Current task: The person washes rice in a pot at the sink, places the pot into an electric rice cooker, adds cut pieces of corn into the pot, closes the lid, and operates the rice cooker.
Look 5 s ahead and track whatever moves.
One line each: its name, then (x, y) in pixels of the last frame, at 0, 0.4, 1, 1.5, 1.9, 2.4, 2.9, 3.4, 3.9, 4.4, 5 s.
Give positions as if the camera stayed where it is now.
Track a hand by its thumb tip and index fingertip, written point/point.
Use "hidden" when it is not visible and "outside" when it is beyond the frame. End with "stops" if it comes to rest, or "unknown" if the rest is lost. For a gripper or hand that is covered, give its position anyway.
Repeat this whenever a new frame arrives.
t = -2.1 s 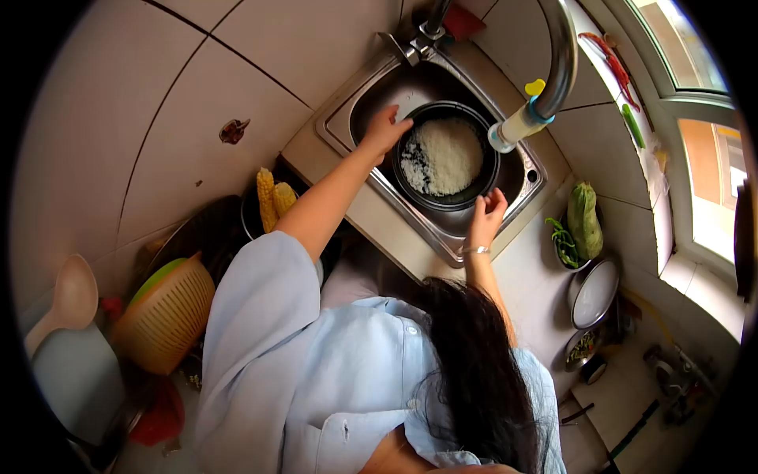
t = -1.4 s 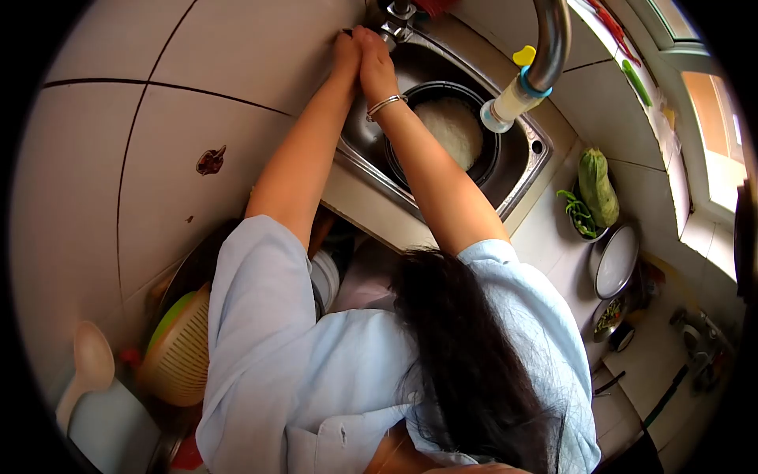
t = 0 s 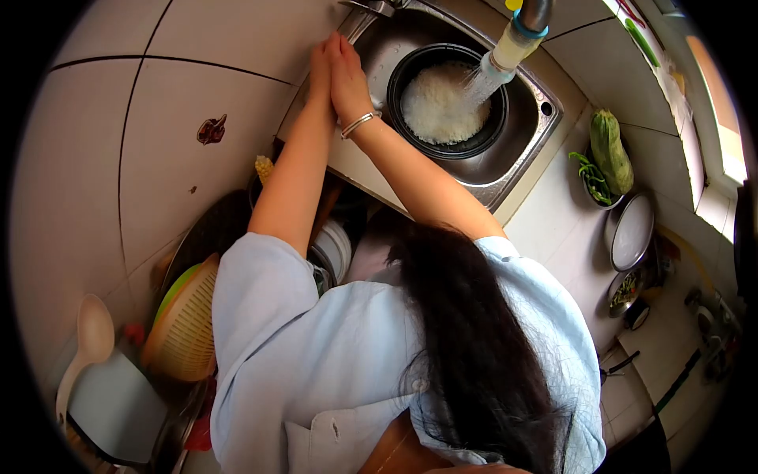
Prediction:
black rice cooker inner pot: (447, 101) (447, 101) (447, 103) (449, 93) (467, 89) (461, 96) (456, 101) (458, 109) (471, 109) (464, 109) (461, 110)
left hand: (320, 37)/(342, 47) (337, 103)/(345, 96) (399, 111)/(391, 99) (407, 107)/(397, 74) (427, 109)/(416, 74) (418, 119)/(407, 86) (410, 125)/(393, 92) (425, 136)/(405, 96) (426, 137)/(413, 103) (423, 132)/(416, 102) (418, 134)/(415, 111)
right hand: (339, 42)/(335, 37) (369, 122)/(363, 108) (493, 137)/(504, 131) (481, 136)/(490, 116) (508, 128)/(515, 108) (503, 137)/(509, 113) (499, 140)/(500, 118) (498, 149)/(498, 129) (507, 149)/(518, 124) (497, 143)/(508, 123) (491, 144)/(504, 123)

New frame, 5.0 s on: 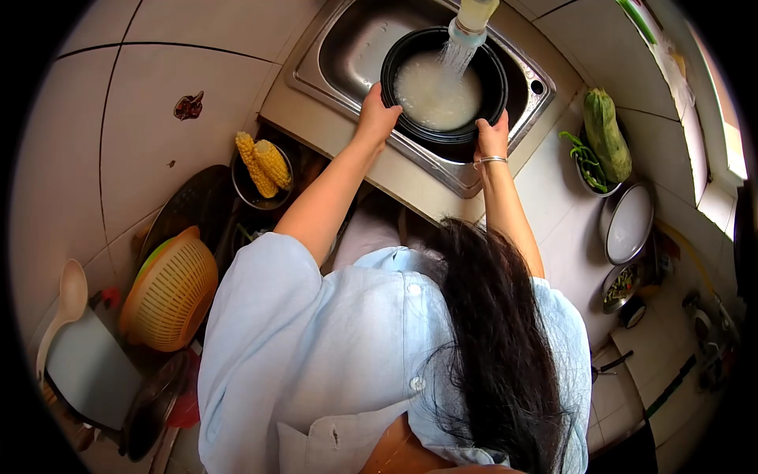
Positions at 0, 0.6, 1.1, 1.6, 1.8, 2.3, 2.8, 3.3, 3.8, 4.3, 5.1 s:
left hand: (398, 109)/(396, 86) (385, 124)/(363, 96) (369, 119)/(350, 95) (370, 135)/(340, 90) (383, 133)/(351, 82) (391, 141)/(358, 91) (360, 87)/(330, 54) outside outside (394, 59)/(373, 46) (392, 108)/(390, 77)
right hand: (477, 121)/(491, 100) (452, 156)/(472, 133) (457, 132)/(447, 118) (502, 151)/(504, 129) (514, 149)/(519, 127) (504, 149)/(513, 127) (406, 83)/(418, 56) outside outside (486, 93)/(500, 80) (496, 138)/(507, 106)

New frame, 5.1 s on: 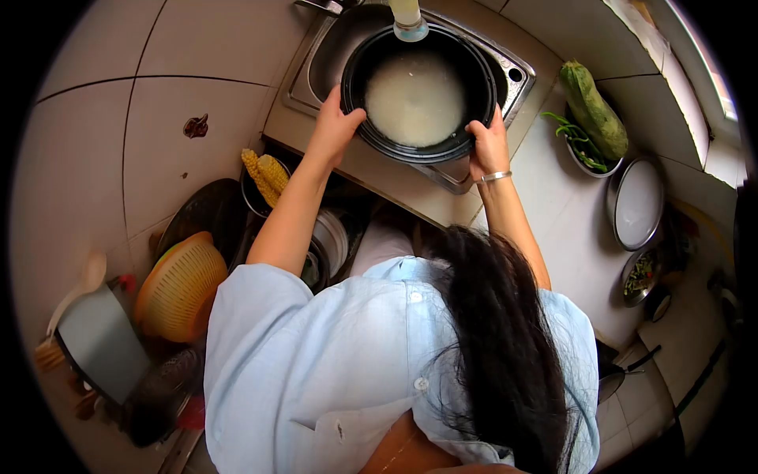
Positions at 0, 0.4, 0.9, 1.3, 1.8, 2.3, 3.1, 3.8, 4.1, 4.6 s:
black rice cooker inner pot: (418, 92) (466, 136) (499, 215) (530, 260) (553, 258) (558, 255) (560, 252) (566, 252) (567, 252) (568, 261)
left hand: (364, 111)/(361, 85) (412, 165)/(409, 130) (450, 235)/(461, 192) (499, 278)/(509, 244) (527, 273)/(538, 247) (533, 276)/(541, 251) (534, 263)/(541, 236) (546, 246)/(545, 216) (547, 246)/(544, 216) (547, 248)/(551, 221)
right hand: (468, 125)/(476, 94) (519, 183)/(534, 141) (522, 278)/(548, 249) (538, 314)/(562, 296) (566, 306)/(581, 289) (574, 304)/(590, 286) (576, 302)/(589, 283) (581, 273)/(582, 270) (579, 274)/(580, 270) (570, 271)/(563, 263)

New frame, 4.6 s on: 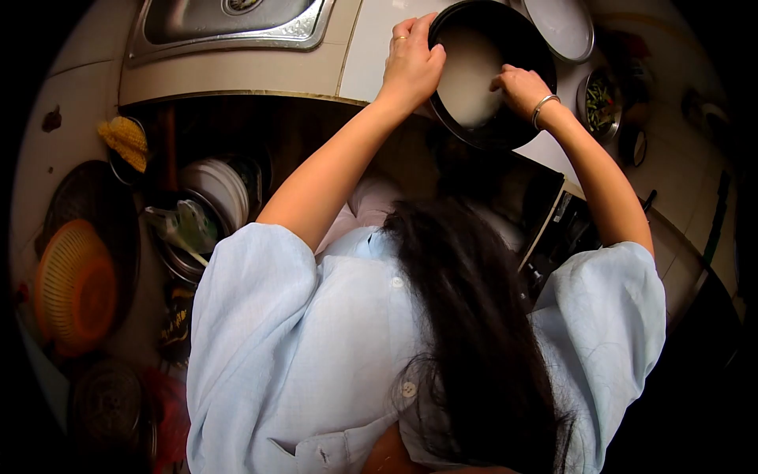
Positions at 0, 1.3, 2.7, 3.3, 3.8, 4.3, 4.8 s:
black rice cooker inner pot: (490, 75) (494, 73) (485, 69) (517, 127) (490, 320) (417, 410) (401, 429)
left hand: (440, 47)/(430, 15) (435, 41)/(421, 25) (439, 38)/(418, 33) (501, 88)/(480, 61) (503, 302)/(506, 274) (434, 408)/(437, 399) (416, 427)/(419, 422)
right hand: (503, 93)/(489, 89) (510, 86)/(509, 85) (513, 104)/(515, 100) (515, 175)/(517, 159) (465, 345)/(480, 335) (396, 416)/(404, 413) (383, 433)/(386, 432)

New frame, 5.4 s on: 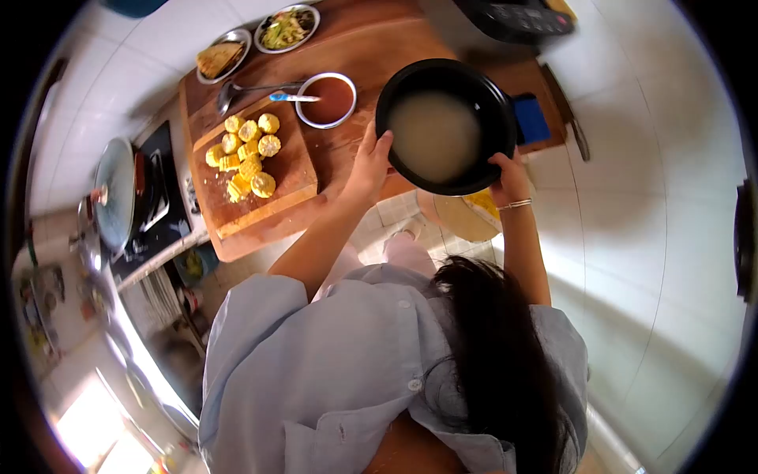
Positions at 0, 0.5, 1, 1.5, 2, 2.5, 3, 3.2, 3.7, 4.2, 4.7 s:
black rice cooker inner pot: (445, 127) (449, 99) (451, 99) (455, 106) (464, 115) (462, 116) (449, 120) (453, 119) (459, 112) (453, 104) (452, 104)
blue cloth: (529, 118) (529, 118) (529, 118) (527, 111) (534, 106) (487, 72) (480, 82) (490, 88) (503, 141) (500, 102) (503, 117)
left hand: (389, 133)/(386, 114) (398, 109)/(388, 96) (403, 104)/(384, 77) (410, 91)/(412, 60) (425, 82)/(439, 56) (427, 78)/(446, 58) (425, 69)/(435, 42) (421, 69)/(426, 36) (404, 97)/(385, 64) (405, 79)/(384, 58) (409, 71)/(399, 38)
right hand: (491, 157)/(496, 132) (492, 122)/(484, 101) (498, 115)/(493, 99) (533, 131)/(534, 122) (554, 93)/(541, 93) (503, 59)/(487, 60) (471, 62)/(458, 61) (485, 71)/(470, 67) (513, 116)/(507, 104) (497, 75)/(486, 68) (509, 86)/(497, 80)

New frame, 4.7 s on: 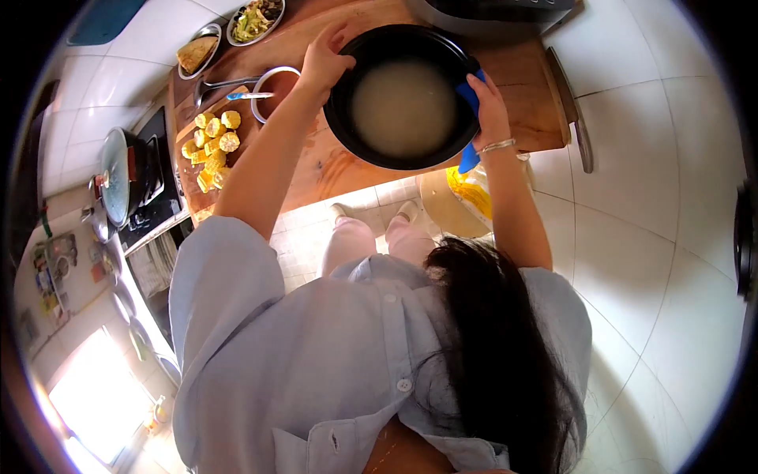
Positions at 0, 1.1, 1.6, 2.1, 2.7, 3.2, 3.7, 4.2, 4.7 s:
black rice cooker inner pot: (403, 97) (409, 92) (412, 96) (417, 107) (446, 128) (489, 179) (488, 136) (458, 166) (442, 149)
blue cloth: (471, 113) (472, 119) (454, 147) (431, 182) (549, 151) (469, 193) (403, 226) (482, 243) (506, 175)
left hand: (353, 62)/(346, 25) (353, 81)/(354, 57) (355, 116)/(332, 83) (357, 115)/(359, 96) (363, 142)/(374, 110) (405, 158)/(425, 114) (411, 150)/(419, 116) (378, 178)/(392, 139) (359, 159)/(372, 119)
right hand: (472, 75)/(466, 66) (479, 79)/(477, 66) (485, 140)/(479, 120) (436, 174)/(465, 159) (535, 160)/(532, 134) (502, 149)/(485, 131) (443, 177)/(426, 161) (529, 162)/(508, 150) (463, 184)/(449, 175)

